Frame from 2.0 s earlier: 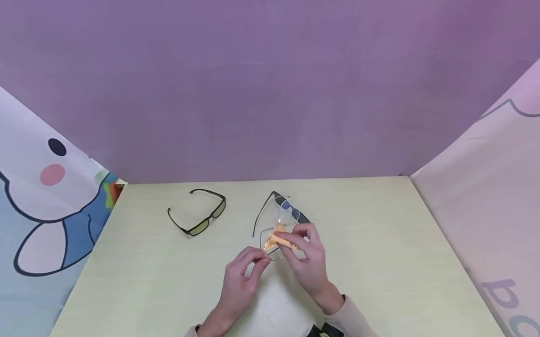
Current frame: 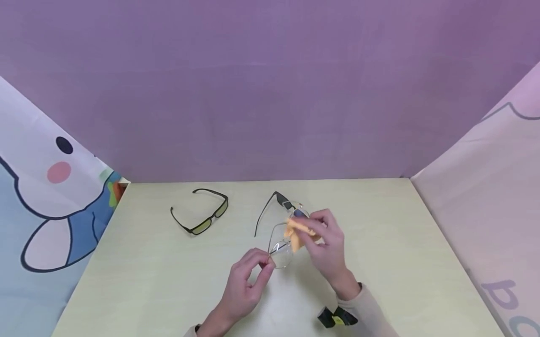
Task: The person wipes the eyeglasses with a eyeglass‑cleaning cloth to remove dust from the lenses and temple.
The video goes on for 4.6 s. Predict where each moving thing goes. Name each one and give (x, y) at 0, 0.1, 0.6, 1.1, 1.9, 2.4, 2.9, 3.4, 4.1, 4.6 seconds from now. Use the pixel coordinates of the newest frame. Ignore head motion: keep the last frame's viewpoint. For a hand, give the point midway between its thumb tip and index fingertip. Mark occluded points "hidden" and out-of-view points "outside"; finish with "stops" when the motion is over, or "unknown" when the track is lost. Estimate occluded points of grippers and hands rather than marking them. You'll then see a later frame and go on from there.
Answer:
thin metal-framed clear eyeglasses: (288, 235) (287, 234) (286, 236) (287, 236) (284, 237) (285, 236) (287, 238) (281, 236) (278, 237) (275, 242)
orange cleaning cloth: (298, 232) (293, 239) (291, 239) (298, 232) (301, 230) (294, 239) (324, 215) (305, 226) (294, 241) (272, 256)
left hand: (272, 267) (272, 267) (272, 268) (272, 268) (269, 268) (269, 268) (269, 269) (266, 267) (268, 263) (262, 261)
right hand: (296, 222) (292, 226) (290, 226) (296, 222) (300, 223) (296, 230) (324, 209) (298, 229) (286, 237) (271, 260)

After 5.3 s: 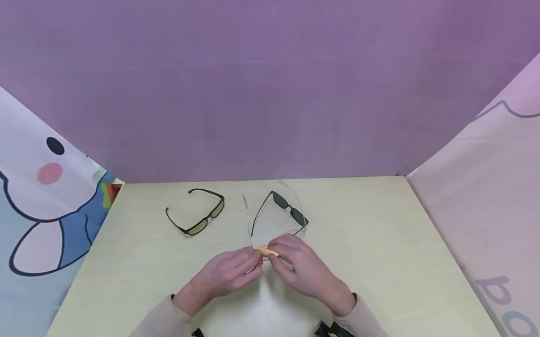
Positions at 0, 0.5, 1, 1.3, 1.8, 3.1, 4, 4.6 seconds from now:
thin metal-framed clear eyeglasses: (271, 238) (274, 235) (270, 236) (280, 240) (282, 243) (281, 234) (283, 235) (278, 233)
right hand: (265, 257) (259, 253) (265, 256) (268, 264) (262, 264) (261, 245) stops

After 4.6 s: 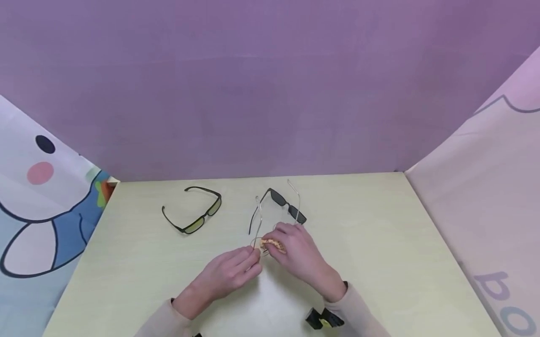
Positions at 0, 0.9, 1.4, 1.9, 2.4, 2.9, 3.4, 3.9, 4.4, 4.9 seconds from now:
orange cleaning cloth: (270, 244) (288, 235) (284, 230) (286, 223) (280, 230) (282, 229) (280, 231) (280, 232) stops
right hand: (262, 245) (278, 235) (283, 226) (281, 229) (278, 233) (278, 232) (277, 232) stops

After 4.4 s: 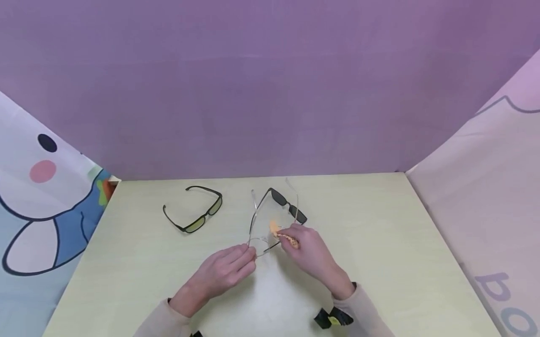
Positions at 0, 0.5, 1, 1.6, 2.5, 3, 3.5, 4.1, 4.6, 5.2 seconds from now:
thin metal-framed clear eyeglasses: (269, 236) (267, 236) (265, 233) (266, 235) (264, 234) (256, 224) (255, 207) (243, 215) (239, 222) (241, 211)
orange cleaning cloth: (282, 234) (280, 235) (282, 230) (285, 229) (291, 229) (281, 237) (259, 240) (263, 235) (259, 235) (260, 242)
left hand: (248, 258) (247, 257) (246, 255) (248, 259) (251, 252) (240, 237) (237, 228) (246, 231) (253, 236) (249, 236)
right hand: (278, 237) (278, 236) (281, 233) (281, 235) (290, 234) (280, 243) (258, 245) (259, 243) (257, 243) (257, 250)

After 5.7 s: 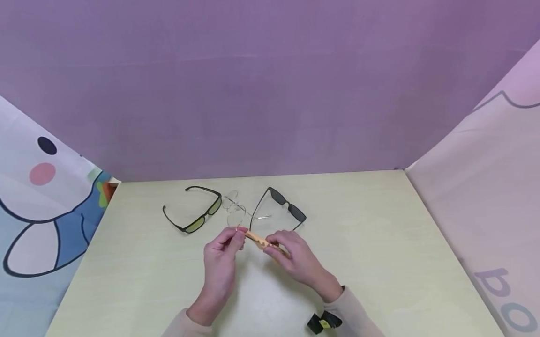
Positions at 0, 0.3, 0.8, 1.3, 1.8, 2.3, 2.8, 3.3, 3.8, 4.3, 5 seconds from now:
thin metal-framed clear eyeglasses: (238, 210) (236, 209) (240, 207) (246, 212) (239, 207) (236, 205) (241, 205) (259, 209) (269, 215) (270, 218) (279, 231)
orange cleaning cloth: (261, 242) (261, 241) (263, 240) (259, 240) (261, 240) (262, 240) (265, 241) (274, 244) (291, 223) (301, 210) (282, 210)
left hand: (244, 232) (243, 232) (245, 232) (253, 238) (245, 233) (242, 233) (246, 237) (254, 248) (254, 248) (255, 252) (259, 261)
right hand: (262, 249) (265, 249) (268, 248) (255, 246) (261, 248) (268, 246) (273, 246) (276, 249) (291, 228) (303, 199) (289, 206)

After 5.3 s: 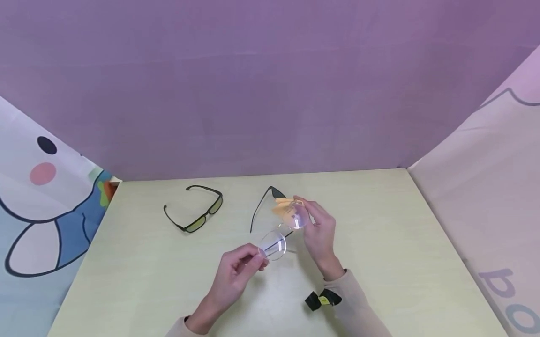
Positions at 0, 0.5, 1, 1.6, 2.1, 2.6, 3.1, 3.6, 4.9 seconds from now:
orange cleaning cloth: (286, 210) (288, 211) (286, 210) (286, 209) (289, 211) (294, 215) (296, 218) (290, 211) (297, 215)
right hand: (294, 203) (293, 204) (292, 203) (292, 203) (295, 204) (300, 209) (299, 211) (296, 208) (303, 208)

